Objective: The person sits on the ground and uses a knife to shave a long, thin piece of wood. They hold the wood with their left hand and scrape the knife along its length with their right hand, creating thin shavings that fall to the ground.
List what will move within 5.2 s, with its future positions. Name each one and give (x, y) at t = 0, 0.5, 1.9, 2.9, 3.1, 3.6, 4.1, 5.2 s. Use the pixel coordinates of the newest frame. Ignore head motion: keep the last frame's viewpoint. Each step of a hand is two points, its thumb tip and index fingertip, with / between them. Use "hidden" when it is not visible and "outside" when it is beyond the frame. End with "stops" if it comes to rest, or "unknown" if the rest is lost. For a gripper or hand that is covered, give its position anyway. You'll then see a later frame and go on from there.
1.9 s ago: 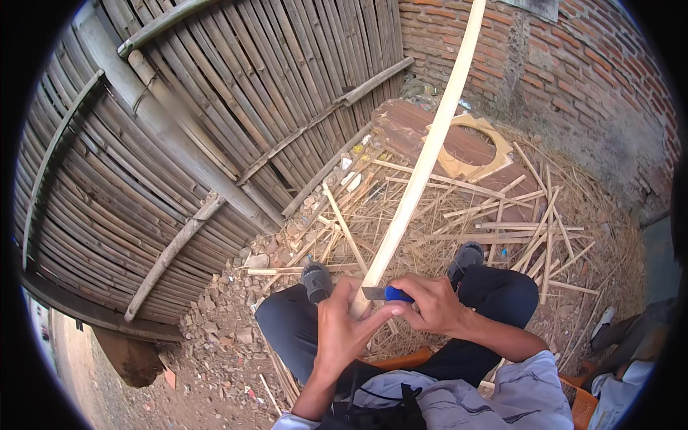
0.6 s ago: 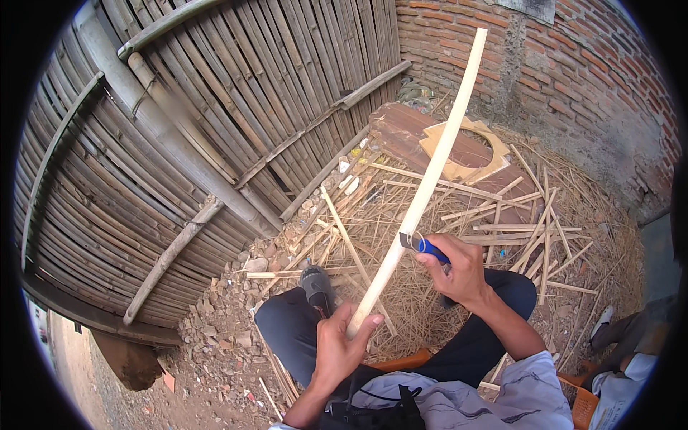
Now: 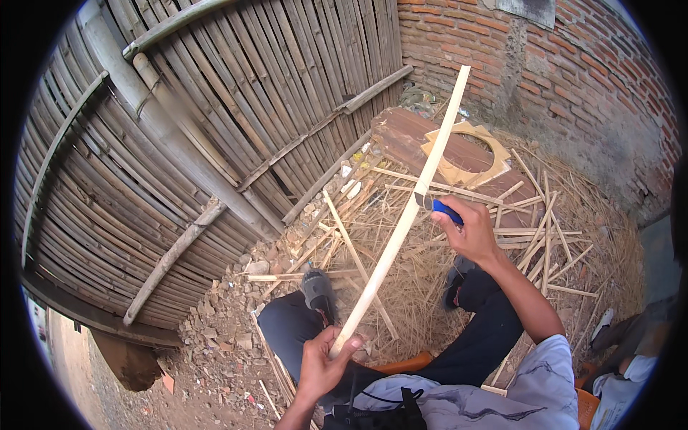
long pale bamboo strip: (405, 223) (396, 253) (445, 173) (418, 166) (417, 166) (434, 183) (413, 165) (418, 186)
blue-handled knife: (441, 209) (487, 137) (464, 209) (398, 291) (401, 285) (451, 224) (394, 289) (421, 247)
left hand: (359, 339)/(351, 345) (330, 365)/(323, 367) (366, 306)/(380, 320) (392, 299)/(394, 303) (392, 304)/(394, 306) (379, 316)/(377, 328) (385, 303)/(381, 299) (383, 300)/(381, 308)
right hand: (435, 212)/(439, 201) (481, 135)/(483, 139) (454, 209)/(446, 205) (394, 302)/(398, 285) (395, 297)/(401, 278) (439, 231)/(446, 222) (389, 299)/(393, 283) (413, 257)/(421, 244)

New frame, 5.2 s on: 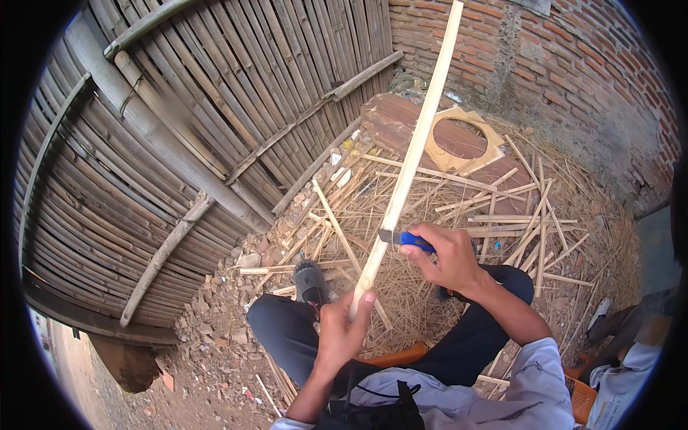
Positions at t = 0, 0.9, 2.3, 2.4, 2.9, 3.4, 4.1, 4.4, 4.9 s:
long pale bamboo strip: (406, 175) (401, 208) (409, 200) (409, 187) (402, 173) (399, 183) (401, 231) (394, 248) (362, 269)
blue-handled knife: (411, 240) (419, 209) (435, 194) (419, 216) (394, 251) (413, 217) (468, 153) (475, 151) (482, 177)
left hand: (373, 295)/(370, 303) (387, 240)/(389, 266) (383, 262)/(380, 267) (380, 260)/(378, 265) (382, 259)/(378, 259) (378, 268)/(376, 277) (351, 315)/(345, 335) (334, 333)/(326, 352) (307, 349)/(298, 364)
right hand: (402, 251)/(410, 236) (416, 211)/(421, 208) (432, 197)/(432, 197) (415, 220)/(418, 214) (391, 260)/(394, 248) (406, 227)/(409, 219) (462, 154)/(464, 154) (469, 151)/(471, 151) (478, 183)/(482, 180)

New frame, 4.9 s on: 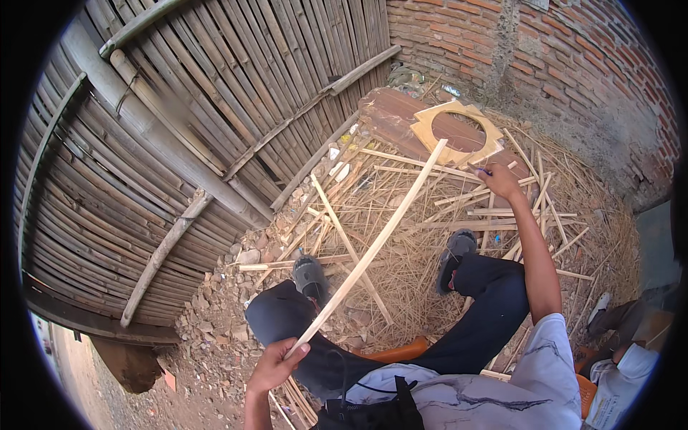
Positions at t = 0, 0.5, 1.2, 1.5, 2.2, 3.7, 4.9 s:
long pale bamboo strip: (363, 263) (361, 193) (403, 156) (398, 155) (404, 167) (396, 225) (374, 195)
blue-handled knife: (483, 170) (447, 173) (387, 260) (385, 256) (422, 200) (470, 145) (395, 250)
left hand: (308, 345)/(299, 361) (340, 288)/(334, 299) (386, 263)/(381, 282) (382, 261)/(376, 279) (372, 268)/(371, 286) (343, 312)/(342, 304) (354, 290)/(339, 267)
right hand: (479, 176)/(483, 173) (441, 174)/(438, 180) (388, 270)/(388, 253) (387, 268)/(388, 251) (412, 223)/(417, 208) (465, 147)/(468, 143) (389, 260)/(396, 243)

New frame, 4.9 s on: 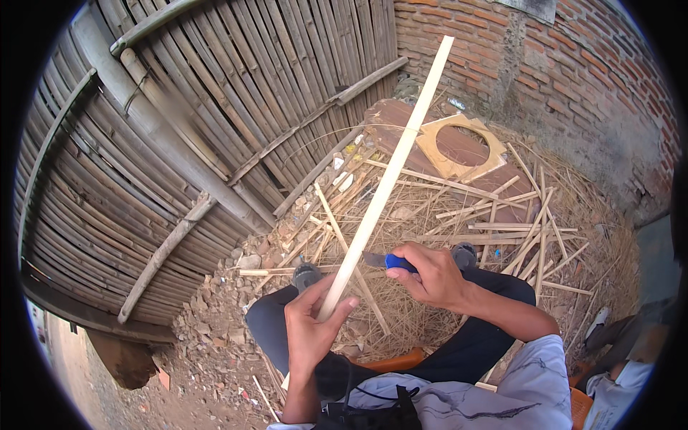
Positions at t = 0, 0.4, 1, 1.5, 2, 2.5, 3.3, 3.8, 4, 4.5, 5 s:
long pale bamboo strip: (376, 207) (398, 192) (401, 182) (400, 204) (388, 245) (370, 257) (350, 258) (378, 250) (378, 251) (386, 260) (385, 259)
blue-handled knife: (394, 262) (380, 276) (382, 273) (403, 247) (457, 175) (447, 168) (464, 230) (460, 177) (462, 183) (455, 218) (402, 284)
left hand: (353, 300)/(339, 276) (379, 289)/(362, 267) (378, 282)/(365, 267) (366, 294)/(361, 283) (339, 333)/(341, 325) (322, 343)/(325, 336) (307, 344)/(303, 338) (307, 350)/(300, 344) (300, 354)/(286, 340) (351, 316)/(341, 293) (363, 309)/(357, 292)
right hand: (388, 271)/(396, 256) (378, 287)/(383, 271) (382, 282)/(387, 267) (398, 252)/(405, 237) (450, 178)/(452, 170) (443, 173)/(447, 163) (463, 232)/(467, 223) (443, 176)/(429, 171) (436, 188)/(432, 190) (421, 230)/(419, 229) (392, 297)/(404, 277)

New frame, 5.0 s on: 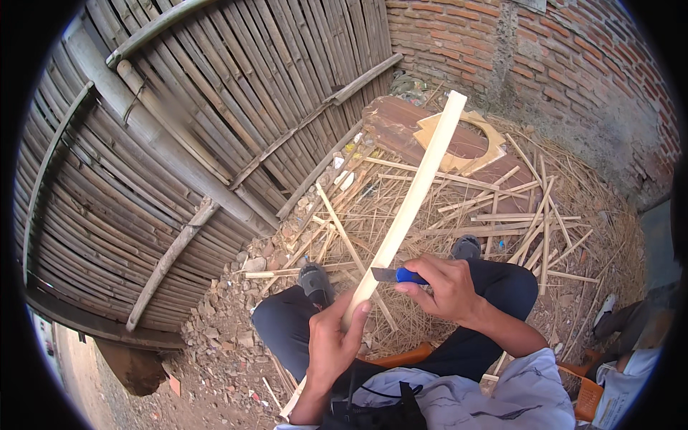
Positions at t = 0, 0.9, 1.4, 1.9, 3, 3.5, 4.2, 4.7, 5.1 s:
long pale bamboo strip: (387, 253) (389, 270) (372, 289) (348, 307) (386, 256) (367, 283) (391, 257) (395, 258) (381, 292)
blue-handled knife: (404, 276) (424, 257) (436, 236) (508, 139) (391, 274) (453, 218) (397, 283) (403, 280) (458, 212)
left hand: (367, 303)/(361, 287) (373, 312)/(375, 303) (361, 323)/(364, 317) (331, 337)/(335, 331) (364, 296)/(373, 303) (347, 320)/(356, 306) (370, 305)/(370, 289) (372, 309)/(371, 293) (360, 330)/(362, 318)
right hand: (395, 290)/(407, 270) (411, 271)/(423, 255) (427, 246)/(437, 232) (493, 141)/(496, 143) (381, 287)/(391, 272) (440, 223)/(447, 223) (387, 294)/(398, 278) (396, 289)/(406, 271) (449, 215)/(457, 204)

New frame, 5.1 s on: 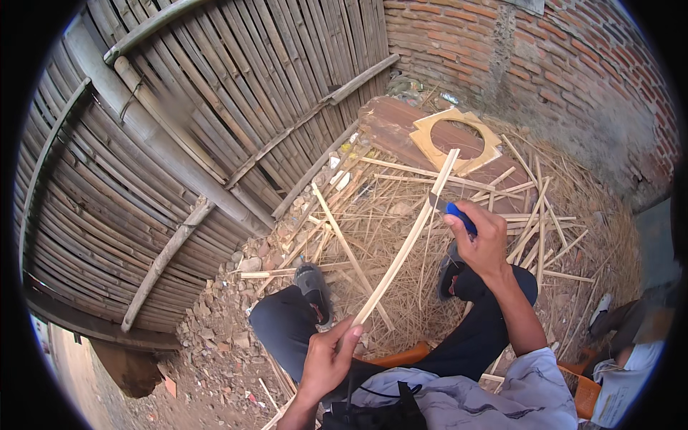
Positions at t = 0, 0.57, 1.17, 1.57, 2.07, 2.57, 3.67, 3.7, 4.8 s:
long pale bamboo strip: (378, 292) (350, 285) (390, 257) (381, 291) (390, 270) (391, 272) (388, 268) (388, 268) (363, 303)
blue-handled knife: (455, 212) (449, 215) (394, 281) (452, 223) (402, 283) (418, 266) (403, 281) (402, 281) (510, 176)
left hand: (358, 330)/(360, 318) (344, 313)/(342, 301) (374, 302)/(370, 286) (366, 324)/(365, 313) (372, 313)/(370, 298) (369, 320)/(370, 309) (370, 314)/(365, 299) (370, 314)/(364, 298) (343, 337)/(341, 330)
right hand: (447, 215)/(454, 203) (443, 219)/(450, 210) (387, 291)/(397, 275) (440, 231)/(448, 223) (392, 293)/(402, 278) (411, 272)/(423, 256) (394, 290)/(404, 275) (394, 291)/(403, 276) (502, 177)/(501, 178)

